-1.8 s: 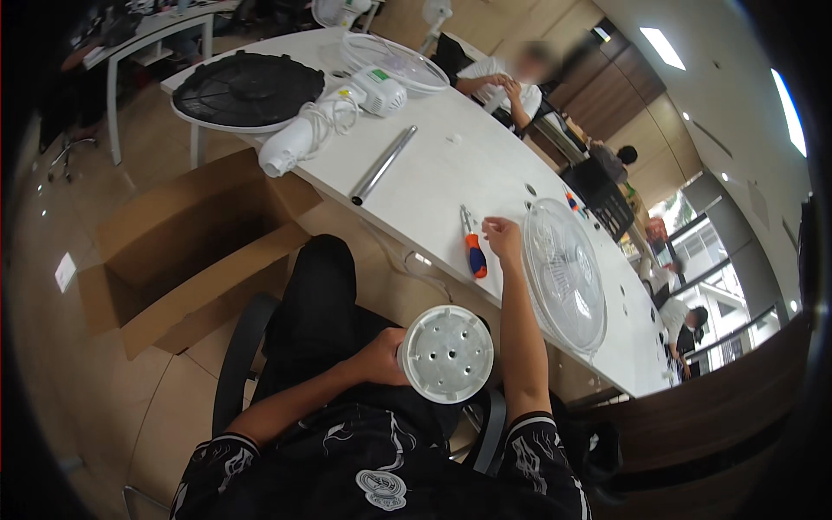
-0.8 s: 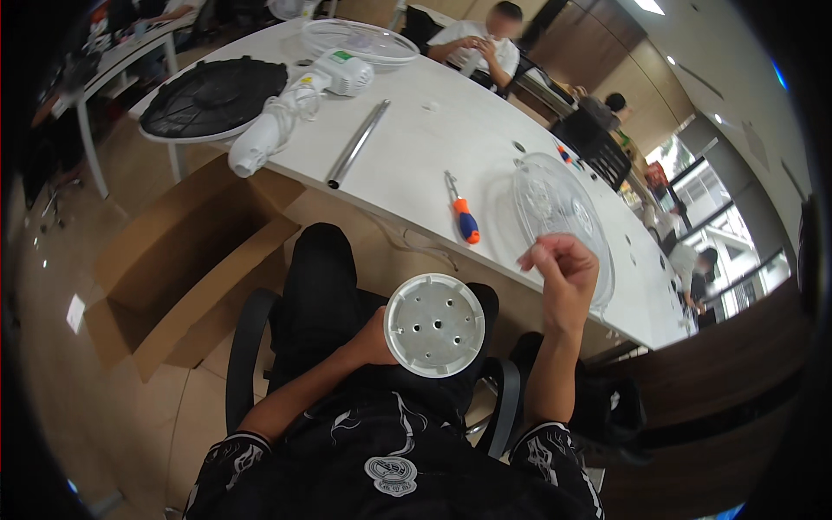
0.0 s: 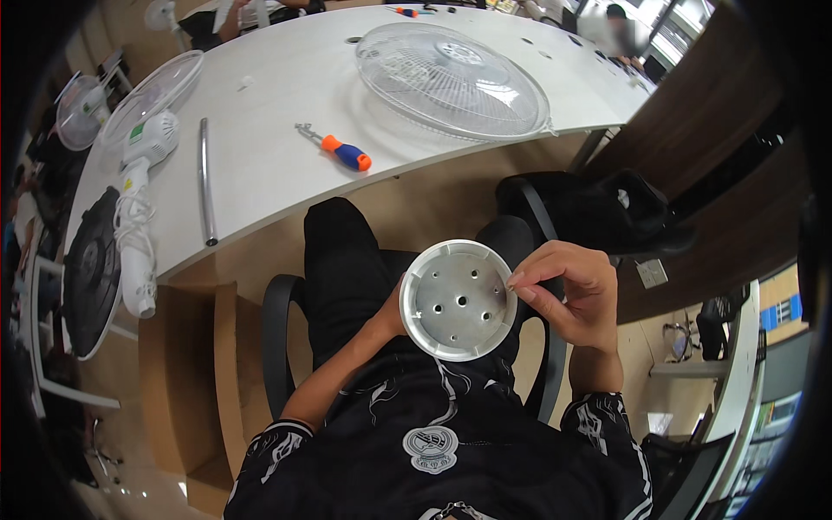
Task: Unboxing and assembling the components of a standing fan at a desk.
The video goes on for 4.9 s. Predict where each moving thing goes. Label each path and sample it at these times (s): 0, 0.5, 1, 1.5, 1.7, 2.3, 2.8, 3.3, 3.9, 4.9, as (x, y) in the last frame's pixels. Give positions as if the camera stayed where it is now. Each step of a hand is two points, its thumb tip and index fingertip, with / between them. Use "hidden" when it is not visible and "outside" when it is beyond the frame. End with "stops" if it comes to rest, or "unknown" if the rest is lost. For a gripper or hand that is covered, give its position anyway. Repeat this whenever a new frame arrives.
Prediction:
white fan column with round metal plate: (459, 300) (466, 303) (454, 304) (437, 302) (430, 299) (430, 290) (432, 288) (444, 287) (449, 290) (440, 286)
small silver screw: (507, 287) (527, 288) (501, 298) (435, 299) (398, 307) (382, 315) (388, 304) (403, 298) (409, 298) (397, 304)
left hand: (456, 321)/(457, 270) (468, 319)/(472, 271) (456, 321)/(453, 275) (441, 320)/(429, 278) (436, 318)/(423, 277) (433, 310)/(415, 271) (434, 310)/(419, 276) (440, 305)/(431, 273) (450, 308)/(444, 278) (437, 301)/(428, 273)
right hand: (517, 290)/(517, 282) (530, 289)/(534, 278) (512, 305)/(515, 294) (458, 304)/(451, 292) (418, 313)/(401, 302) (406, 318)/(392, 308) (412, 317)/(394, 296) (420, 308)/(413, 287) (425, 297)/(423, 281) (410, 312)/(417, 295)

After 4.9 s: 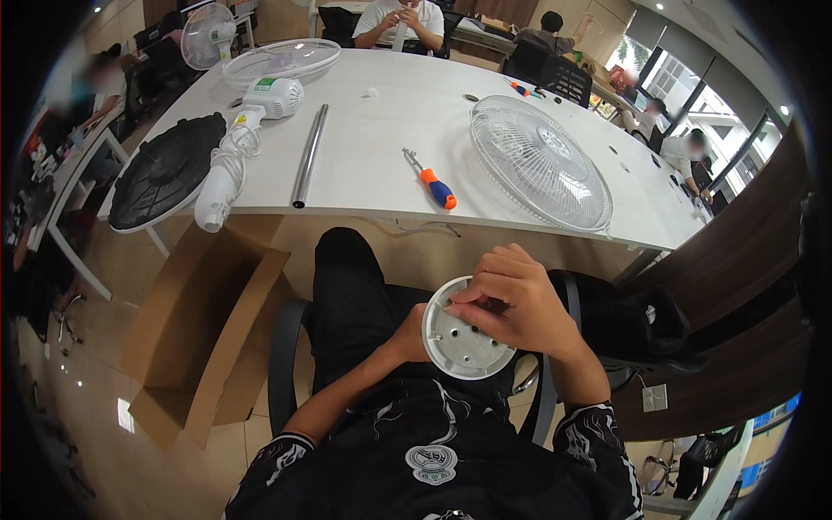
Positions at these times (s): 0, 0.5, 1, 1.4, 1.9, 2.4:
orange and blue screwdriver: (433, 182) (433, 182) (433, 182) (432, 180) (451, 169) (450, 170)
left hand: (463, 340)/(465, 313) (460, 339)/(459, 310) (452, 351)/(448, 314) stops
right hand: (457, 315)/(468, 302) (448, 295)/(454, 282) (438, 184)/(462, 169) (437, 190)/(449, 182) (453, 179)/(465, 176) (453, 179)/(467, 169)

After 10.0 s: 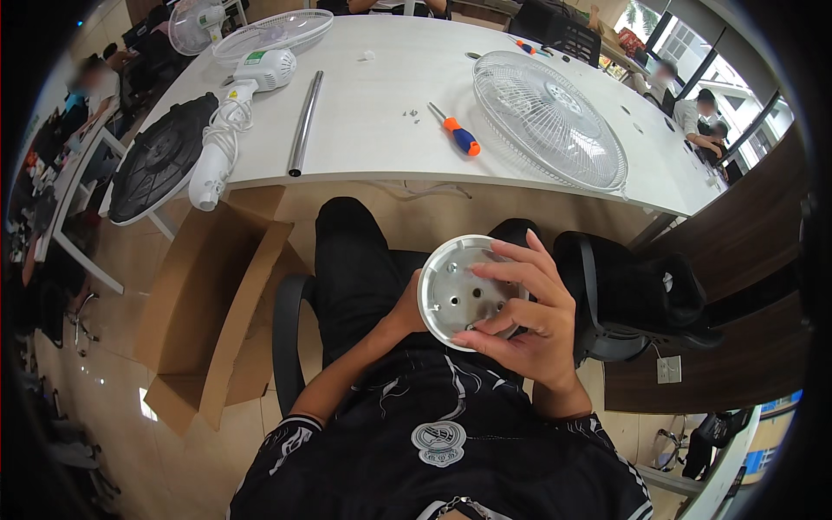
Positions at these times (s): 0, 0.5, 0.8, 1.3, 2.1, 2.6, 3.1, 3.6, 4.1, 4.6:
white fan column with round metal plate: hidden (483, 285) (487, 288) (481, 278) (460, 275) hidden hidden hidden hidden hidden
small silver screw: hidden (463, 260) (470, 262) (462, 256) (435, 257) hidden hidden hidden hidden hidden
small silver screw: (468, 328) (483, 322) (489, 324) (486, 313) (468, 312) hidden hidden hidden hidden hidden
small silver screw: hidden hidden hidden (422, 114) (430, 102) (516, 207) (523, 286) (530, 282) (527, 282) (514, 288)
right hand: (465, 341)/(476, 321) (502, 225)/(517, 217) (437, 116)/(442, 117) (425, 117)/(428, 116) (432, 102)/(435, 103) (534, 201)/(537, 188) (546, 305)/(545, 286) (545, 300)/(542, 277) (544, 308)/(541, 283) (524, 302)/(523, 285)

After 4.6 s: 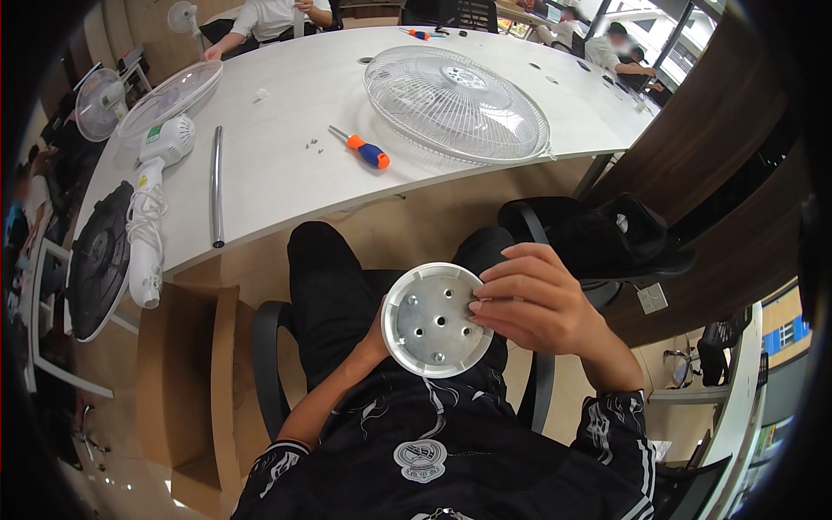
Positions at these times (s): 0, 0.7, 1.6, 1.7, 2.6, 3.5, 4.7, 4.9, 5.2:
white fan column with round metal plate: hidden (434, 312) (433, 309) (434, 310) (432, 307) hidden hidden (407, 305) (403, 305)
small silver screw: hidden (406, 295) (405, 292) (406, 293) (404, 290) hidden hidden (375, 295) (355, 325)
small silver screw: hidden (442, 348) (440, 344) (442, 345) (440, 342) hidden hidden (425, 336) (422, 337)
small silver screw: (472, 309) (463, 295) (457, 290) (458, 291) (467, 284) (460, 290) (428, 289) (425, 289) hidden
right hand: (487, 318)/(480, 305) (465, 308)/(475, 300) (463, 302)/(472, 288) (463, 305)/(473, 291) (468, 308)/(472, 282) (466, 306)/(474, 286) (439, 298)/(441, 281) (427, 294)/(425, 273) (377, 330)/(355, 319)

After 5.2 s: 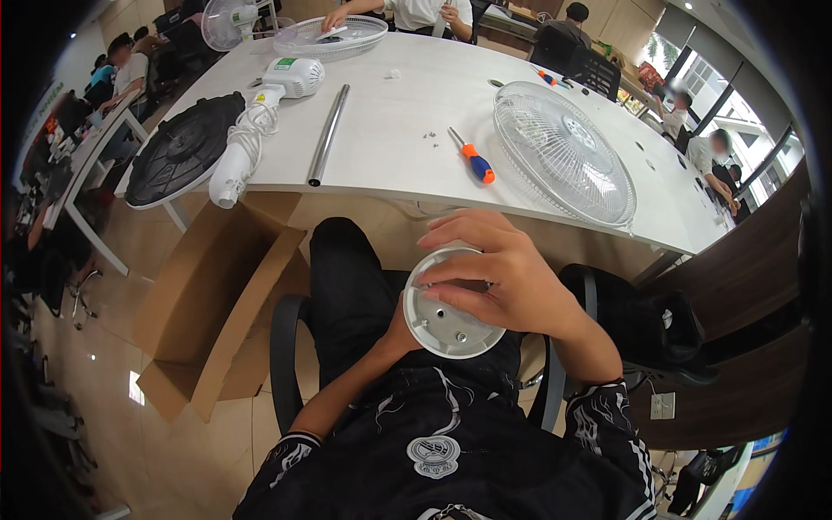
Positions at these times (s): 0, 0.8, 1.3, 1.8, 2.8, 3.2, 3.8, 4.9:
white fan column with round metal plate: (456, 302) (464, 302) (450, 301) (455, 300) (447, 285) (429, 313) (454, 296) (497, 297)
orange and blue screwdriver: (473, 156) (473, 156) (473, 156) (473, 156) (473, 156) (473, 154) (631, 285) (622, 349)
small silver screw: (426, 286) (434, 282) (432, 280) (430, 279) (419, 264) (397, 303) (425, 284) (476, 276)
small silver screw: (460, 337) (466, 334) (449, 334) (453, 332) (447, 317) (436, 348) (466, 328) (498, 331)
small silver screw: hidden hidden hidden (486, 286) (478, 267) (457, 292) (480, 271) (527, 284)
left hand: (465, 329)/(461, 279) (468, 327)/(466, 287) (460, 311)/(459, 271) (457, 311)/(459, 274) (441, 302)/(445, 269) (399, 313)/(420, 288) (464, 336)/(444, 264) (495, 337)/(500, 272)
right hand: (442, 299)/(430, 280) (449, 293)/(445, 279) (437, 291)/(448, 280) (504, 287)/(504, 258) (475, 178)/(482, 165) (477, 169)/(488, 159) (692, 301)/(701, 250) (620, 378)/(676, 334)

